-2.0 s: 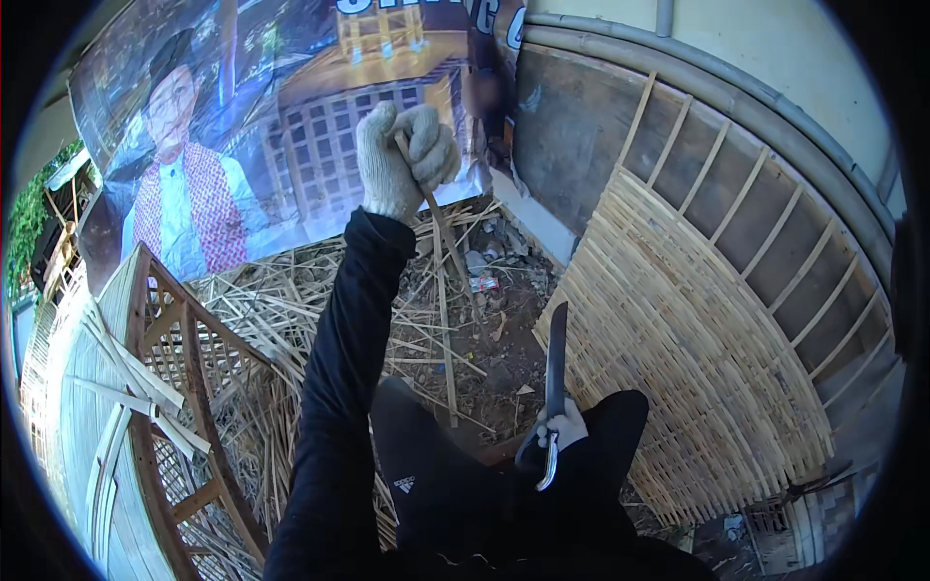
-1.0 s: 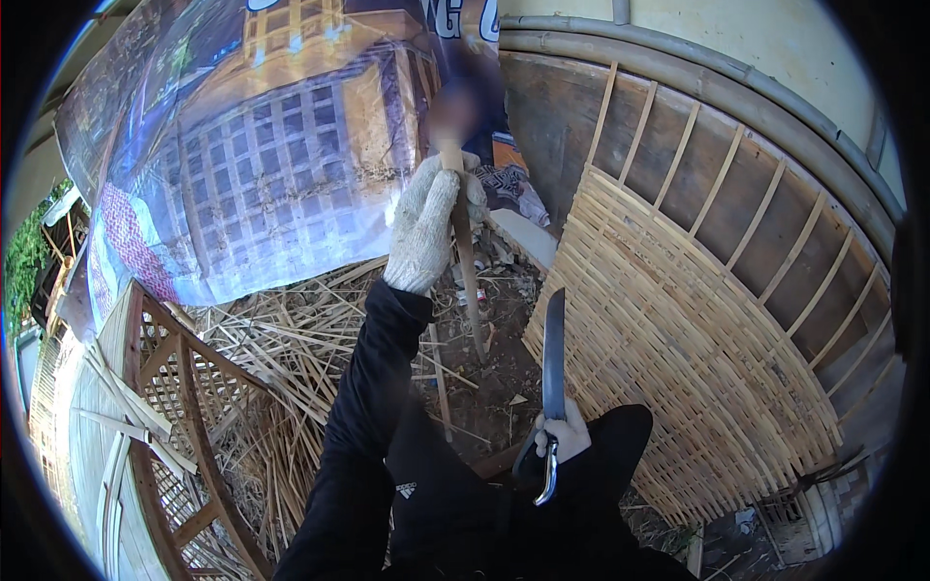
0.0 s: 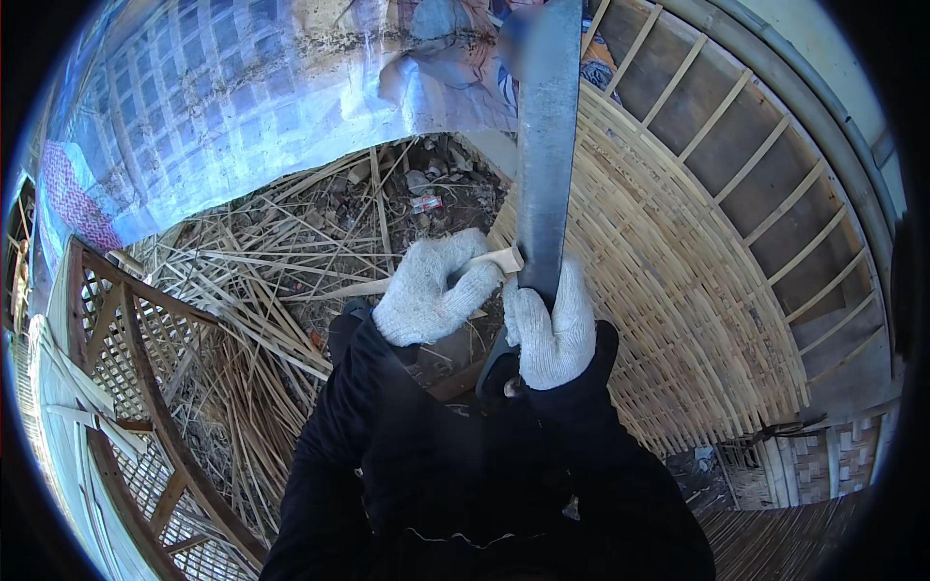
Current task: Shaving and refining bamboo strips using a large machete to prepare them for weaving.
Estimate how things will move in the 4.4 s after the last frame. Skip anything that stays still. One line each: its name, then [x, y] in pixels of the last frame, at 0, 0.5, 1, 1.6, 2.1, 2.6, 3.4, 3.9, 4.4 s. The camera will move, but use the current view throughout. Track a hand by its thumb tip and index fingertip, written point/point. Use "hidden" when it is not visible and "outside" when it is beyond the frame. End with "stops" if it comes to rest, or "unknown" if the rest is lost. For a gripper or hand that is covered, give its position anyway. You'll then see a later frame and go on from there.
large steel machete: [543, 196] [558, 188] [555, 196] [552, 199] [547, 194] [527, 166] [486, 89] [466, 2] outside
long bamboo strip: [487, 264] [482, 265] [480, 265] [486, 267] [481, 270] [470, 254] [397, 224] [458, 193] [478, 189]
left hand: [489, 266]/[487, 276] [500, 275]/[489, 274] [498, 274]/[490, 275] [505, 284]/[508, 278] [504, 285]/[500, 281] [497, 268]/[493, 265] [381, 246]/[373, 222] [461, 232]/[448, 223] [477, 234]/[467, 215]
right hand: [521, 292]/[525, 263] [525, 288]/[529, 256] [520, 291]/[531, 259] [520, 298]/[545, 261] [509, 297]/[533, 264] [496, 272]/[520, 237] [489, 184]/[511, 122] [511, 51]/outside [521, 28]/outside

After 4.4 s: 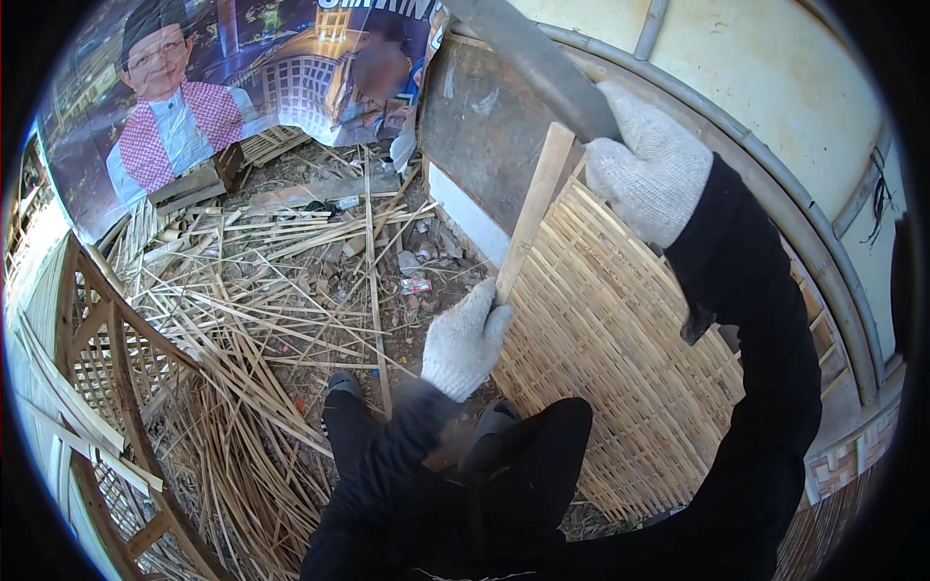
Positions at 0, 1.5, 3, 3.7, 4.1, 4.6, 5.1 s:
large steel machete: [559, 80] [659, 56] [551, 76] [501, 169] [441, 129] [524, 159] [473, 298]
long bamboo strip: [510, 269] [539, 257] [516, 275] [496, 283] [496, 280] [432, 224] [457, 230]
left hand: [507, 310]/[497, 293] [527, 305]/[510, 302] [498, 335]/[487, 329] [543, 147]/[515, 111] [531, 81]/[513, 103] [332, 138]/[367, 167] [404, 111]/[412, 154]
right hand: [595, 140]/[580, 92] [644, 96]/[619, 81] [589, 133]/[585, 109] [543, 213]/[549, 195] [529, 213]/[539, 194] [546, 207]/[557, 192] [497, 353]/[507, 345]

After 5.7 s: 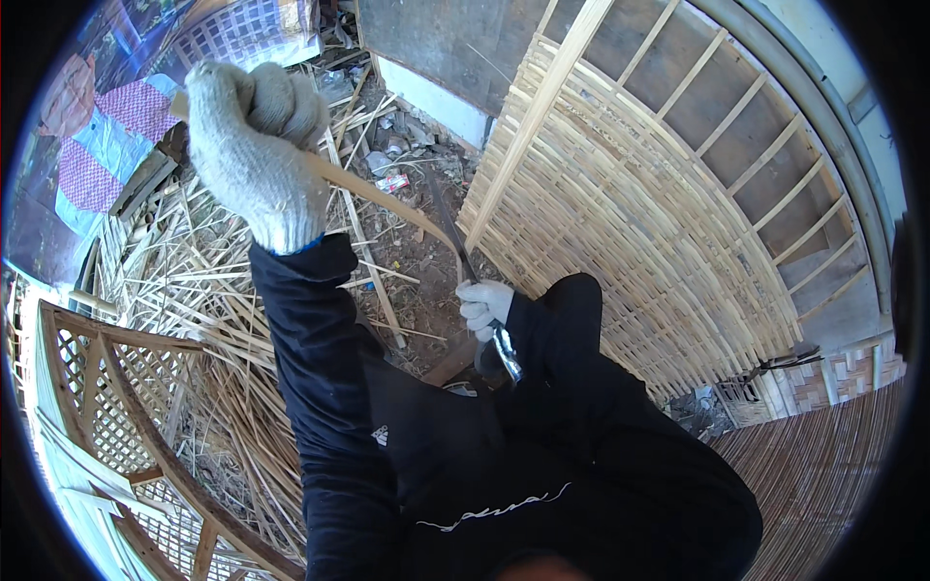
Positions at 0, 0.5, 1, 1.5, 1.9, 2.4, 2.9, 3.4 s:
large steel machete: [458, 247] [406, 251] [476, 146] [571, 137] [657, 180] [637, 172] [670, 189] [700, 206]
long bamboo strip: [356, 186] [304, 214] [356, 185] [308, 256] [281, 295] [333, 238] [305, 274] [277, 281]
long bamboo strip: [535, 116] [535, 116] [415, 158] [541, 158] [602, 206] [598, 189] [619, 224] [632, 231]
left hand: [210, 63]/[242, 117] [183, 84]/[214, 130] [212, 18]/[252, 66] [122, 188]/[145, 228] [118, 268]/[138, 294] [262, 171]/[285, 206] [228, 211]/[245, 236] [178, 240]/[204, 268]
right hand: [455, 289]/[470, 292] [431, 311]/[441, 310] [437, 208]/[449, 188] [515, 168]/[511, 183] [612, 183]/[606, 198] [581, 187]/[575, 197] [634, 197]/[630, 215] [664, 201]/[661, 211]

